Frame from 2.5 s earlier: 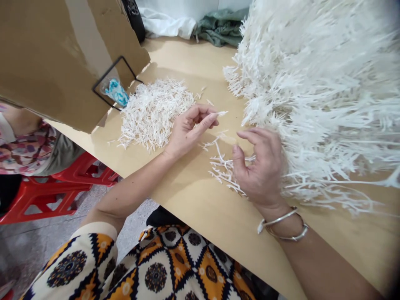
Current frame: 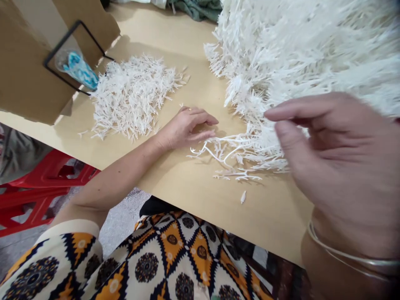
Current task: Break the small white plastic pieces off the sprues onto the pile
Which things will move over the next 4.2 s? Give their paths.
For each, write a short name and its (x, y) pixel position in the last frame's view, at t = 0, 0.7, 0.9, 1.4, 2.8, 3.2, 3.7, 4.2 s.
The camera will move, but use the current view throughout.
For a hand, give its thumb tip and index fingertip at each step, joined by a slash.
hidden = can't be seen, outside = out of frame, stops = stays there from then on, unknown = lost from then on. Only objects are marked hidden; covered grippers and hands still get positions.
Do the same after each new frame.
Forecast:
white branched plastic sprue: (228, 148) (216, 133) (211, 130) (217, 133) (256, 146) (231, 151) (220, 147) (216, 144)
left hand: (218, 135)/(216, 126) (217, 114)/(211, 122) (211, 104)/(206, 116) (211, 106)/(207, 117) (234, 182)/(253, 173) (222, 133)/(226, 125) (225, 124)/(214, 128) (223, 121)/(213, 128)
right hand: (277, 128)/(269, 116) (235, 124)/(246, 83) (229, 136)/(250, 90) (234, 164)/(229, 160) (259, 126)/(270, 101) (227, 130)/(238, 119) (216, 137)/(224, 124) (218, 133)/(219, 134)

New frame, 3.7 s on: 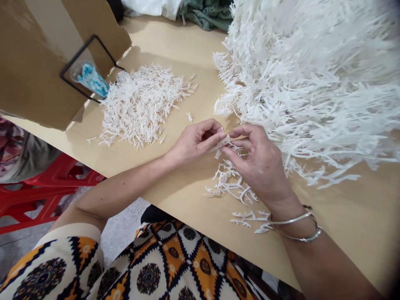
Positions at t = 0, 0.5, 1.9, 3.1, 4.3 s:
left hand: (233, 137)/(221, 139) (231, 134)/(220, 139) (220, 134)/(217, 137) (230, 141)/(223, 141) (226, 130)/(224, 136)
right hand: (223, 149)/(232, 135) (226, 144)/(227, 146) (226, 147)/(226, 148) (225, 147)/(222, 143) (226, 142)/(227, 145)

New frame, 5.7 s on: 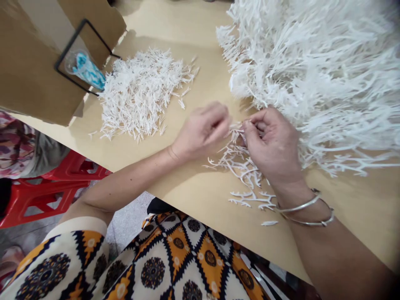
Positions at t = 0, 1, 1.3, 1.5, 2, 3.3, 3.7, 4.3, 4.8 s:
white branched plastic sprue: hidden (230, 154) (220, 155) (224, 154) (227, 155) (240, 140) (237, 137) (238, 138) (233, 143)
left hand: (230, 120)/(221, 130) (232, 117)/(222, 126) (207, 95)/(194, 102) (209, 100)/(208, 101) (228, 121)/(219, 127) (203, 94)/(189, 69) (237, 125)/(218, 132) (231, 121)/(225, 125) (233, 124)/(226, 129)

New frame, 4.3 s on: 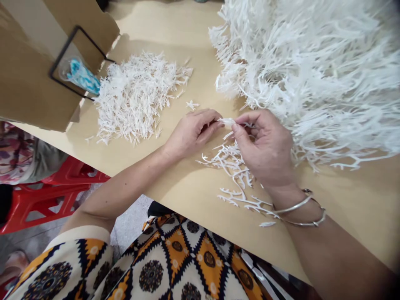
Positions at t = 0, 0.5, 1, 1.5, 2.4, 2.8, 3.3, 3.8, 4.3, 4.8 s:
left hand: (225, 123)/(220, 127) (227, 126)/(221, 131) (230, 131)/(213, 137) (234, 148)/(220, 152) (223, 128)/(218, 131) (237, 149)/(227, 150) (235, 134)/(223, 128) (222, 131)/(218, 132) (220, 126)/(220, 127) (243, 141)/(224, 139)
right hand: (233, 127)/(235, 124) (229, 130)/(231, 126) (227, 133)/(224, 134) (230, 127)/(229, 133) (228, 132)/(227, 130) (240, 125)/(240, 126) (233, 128)/(234, 125) (232, 132)/(231, 129) (241, 124)/(244, 122) (232, 128)/(236, 126)

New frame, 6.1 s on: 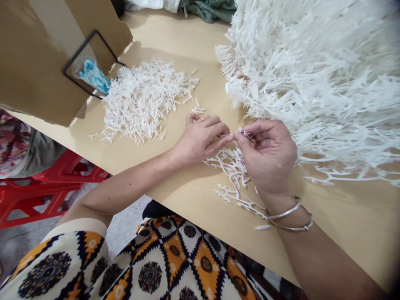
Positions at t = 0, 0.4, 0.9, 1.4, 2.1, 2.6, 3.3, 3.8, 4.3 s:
white branched plastic sprue: (236, 148) (235, 147) (245, 146) (238, 148) (228, 140) (226, 143) (224, 145) (232, 154) (230, 143)
left hand: (238, 138)/(226, 138) (236, 139)/(221, 145) (214, 112)/(202, 121) (248, 161)/(230, 144) (229, 119)/(224, 124) (234, 129)/(231, 127) (232, 129)/(223, 134) (243, 149)/(232, 152) (221, 115)/(214, 104)
right hand: (236, 135)/(243, 132) (236, 134)/(239, 134) (250, 129)/(252, 126) (246, 131)/(246, 123) (263, 130)/(261, 110) (230, 137)/(226, 135) (229, 139)/(229, 145) (237, 130)/(242, 142) (236, 134)/(238, 141)

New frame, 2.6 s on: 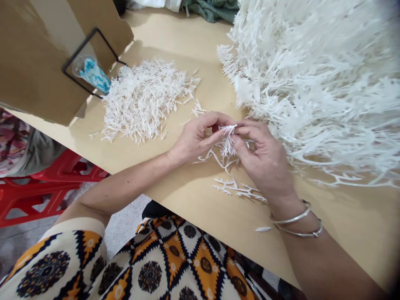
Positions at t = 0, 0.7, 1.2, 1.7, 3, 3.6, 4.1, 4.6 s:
white branched plastic sprue: (227, 143) (225, 145) (233, 155) (231, 144) (231, 143) (240, 137) (231, 144) (228, 142)
left hand: (236, 130)/(232, 127) (234, 130)/(224, 134) (244, 150)/(233, 153) (222, 115)/(215, 104) (239, 134)/(226, 132) (242, 144)/(231, 147) (237, 131)/(222, 123) (238, 130)/(230, 123)
right hand: (231, 138)/(227, 136) (230, 139)/(230, 145) (238, 131)/(243, 143) (237, 134)/(239, 142) (237, 135)/(234, 141) (248, 129)/(249, 137) (241, 132)/(240, 136) (235, 136)/(234, 135)

